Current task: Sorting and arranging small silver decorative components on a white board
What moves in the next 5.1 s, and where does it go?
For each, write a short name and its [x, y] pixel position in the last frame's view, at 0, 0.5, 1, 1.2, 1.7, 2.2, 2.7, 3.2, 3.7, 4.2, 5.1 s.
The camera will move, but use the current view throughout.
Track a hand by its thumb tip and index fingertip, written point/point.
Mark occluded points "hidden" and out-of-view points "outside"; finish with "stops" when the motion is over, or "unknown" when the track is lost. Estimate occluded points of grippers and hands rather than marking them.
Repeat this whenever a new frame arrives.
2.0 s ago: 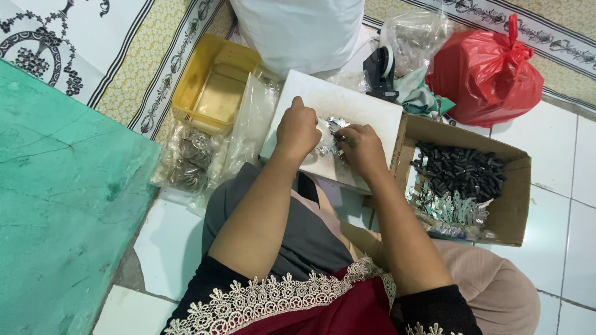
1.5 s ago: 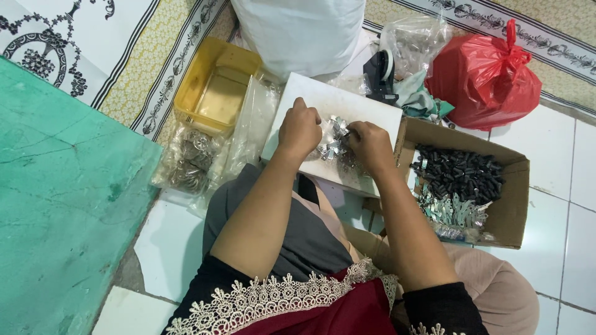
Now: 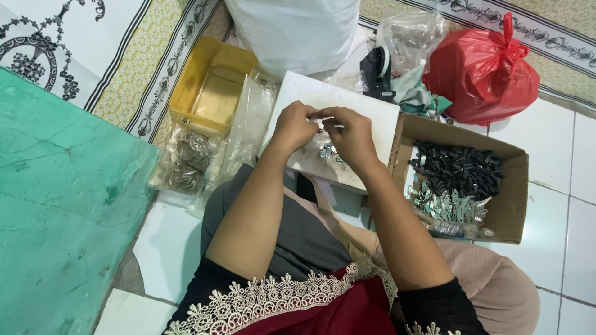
bunch of small silver metal pieces: [329, 151] [338, 141] [338, 139] [338, 139] [334, 149] [334, 149] [334, 149] [324, 141] [331, 148] stops
left hand: [316, 127]/[319, 117] [303, 122]/[309, 113] [317, 129]/[321, 122] [316, 130]/[321, 121] [318, 130]/[322, 119] [324, 132]/[325, 121] [309, 117]/[317, 110] [303, 115]/[311, 115] [312, 126]/[318, 118] [312, 129]/[318, 116] [319, 126]/[323, 113]
right hand: [328, 124]/[319, 112] [342, 167]/[356, 137] [352, 146]/[349, 138] [355, 144]/[349, 137] [353, 125]/[357, 119] [326, 128]/[332, 119] [336, 121]/[340, 112] [325, 146]/[325, 128] [336, 139]/[333, 131] [346, 132]/[348, 123] [324, 128]/[324, 114]

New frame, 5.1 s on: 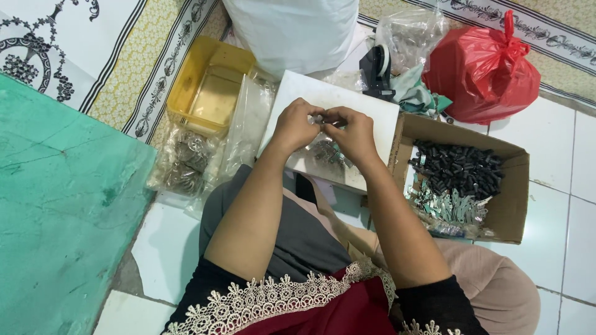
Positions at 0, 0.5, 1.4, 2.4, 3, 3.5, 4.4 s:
small clear plastic bag: [315, 142] [314, 137] [305, 120] [311, 130] [314, 132] [311, 136] [317, 136]
bunch of small silver metal pieces: [328, 152] [328, 152] [321, 134] [323, 150] [335, 151] [335, 151] [334, 145]
left hand: [319, 126]/[323, 113] [316, 121]/[318, 110] [294, 105]/[296, 94] [306, 115]/[311, 105] [309, 112]/[312, 104] [310, 112]/[311, 101] [310, 120]/[315, 107]
right hand: [324, 127]/[324, 114] [333, 124]/[326, 97] [324, 134]/[321, 117] [327, 137]/[328, 132] [347, 118]/[350, 111] [322, 119]/[318, 112] [339, 150]/[336, 136]

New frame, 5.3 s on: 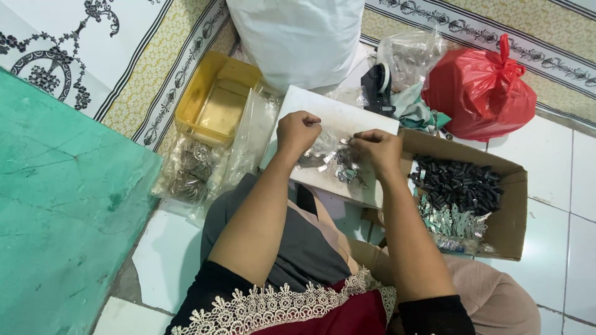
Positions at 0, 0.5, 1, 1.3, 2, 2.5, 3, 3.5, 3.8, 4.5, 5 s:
bunch of small silver metal pieces: [344, 163] [344, 165] [344, 165] [351, 160] [343, 156] [345, 158] [338, 159] [338, 159] [338, 159] [328, 154] [339, 161]
right hand: [349, 144]/[355, 139] [325, 138]/[320, 132] [351, 155]/[353, 136] [347, 177]/[356, 150] [345, 162]/[342, 146] [340, 163]/[344, 153] [336, 124]/[345, 114] [330, 130]/[330, 117] [339, 139]/[341, 124] [332, 154]/[329, 148] [348, 127]/[352, 118]

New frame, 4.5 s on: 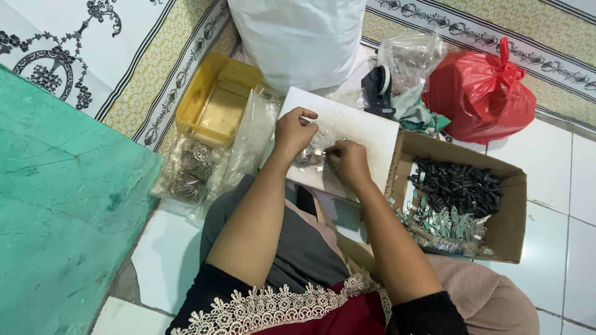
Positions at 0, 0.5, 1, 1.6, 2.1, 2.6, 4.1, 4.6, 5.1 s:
bunch of small silver metal pieces: [326, 156] [337, 164] [337, 164] [337, 164] [346, 163] [339, 160] [332, 155] [334, 157] [337, 160]
right hand: [330, 156]/[328, 150] [346, 130]/[350, 121] [325, 133]/[324, 118] [351, 169]/[345, 145] [356, 180]/[360, 155] [334, 175]/[348, 146] [334, 164]/[333, 160] [342, 155]/[339, 150] [350, 131]/[349, 121]

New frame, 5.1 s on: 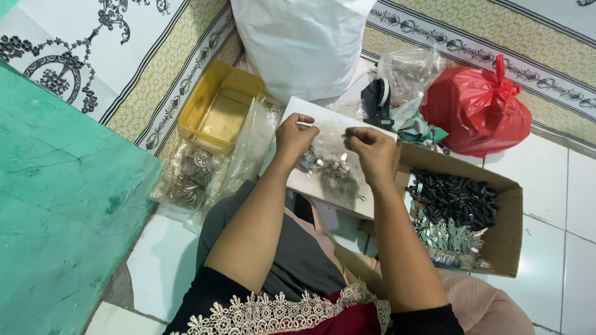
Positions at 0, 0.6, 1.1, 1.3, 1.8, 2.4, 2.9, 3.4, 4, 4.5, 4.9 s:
right hand: [348, 142]/[347, 132] [348, 160]/[341, 143] [345, 183]/[339, 172] [342, 176]/[338, 170] [349, 155]/[350, 146] [328, 135]/[332, 125] [327, 166]/[328, 154] [339, 186]/[344, 163] [322, 183]/[324, 163] [332, 177]/[328, 173] [339, 167]/[340, 159]

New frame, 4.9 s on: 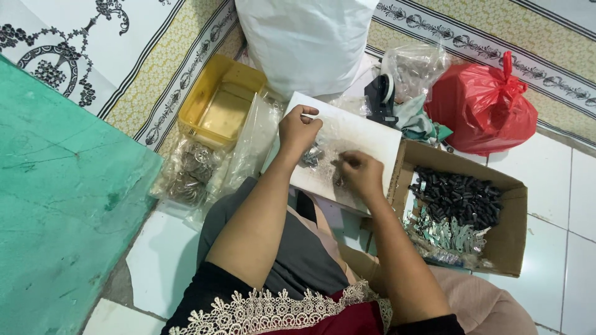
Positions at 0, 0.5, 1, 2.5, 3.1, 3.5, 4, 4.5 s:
small clear plastic bag: [315, 150] [315, 148] [315, 149] [332, 145] [348, 142] [354, 154] [324, 130] [341, 142]
bunch of small silver metal pieces: [341, 167] [312, 155] [312, 156] [316, 158] [341, 158] [355, 166] [346, 160] [336, 153]
left hand: [316, 124]/[316, 115] [317, 123]/[317, 114] [317, 123]/[323, 115] [328, 124]/[332, 111] [340, 123]/[345, 109] [352, 121]/[358, 110] [321, 101]/[317, 94] [344, 112]/[342, 105]
right hand: [342, 164]/[343, 155] [329, 125]/[332, 116] [328, 194]/[330, 182] [360, 138]/[364, 127] [365, 139]/[372, 129] [374, 143]/[375, 137] [312, 147]/[312, 146] [370, 134]/[382, 123]

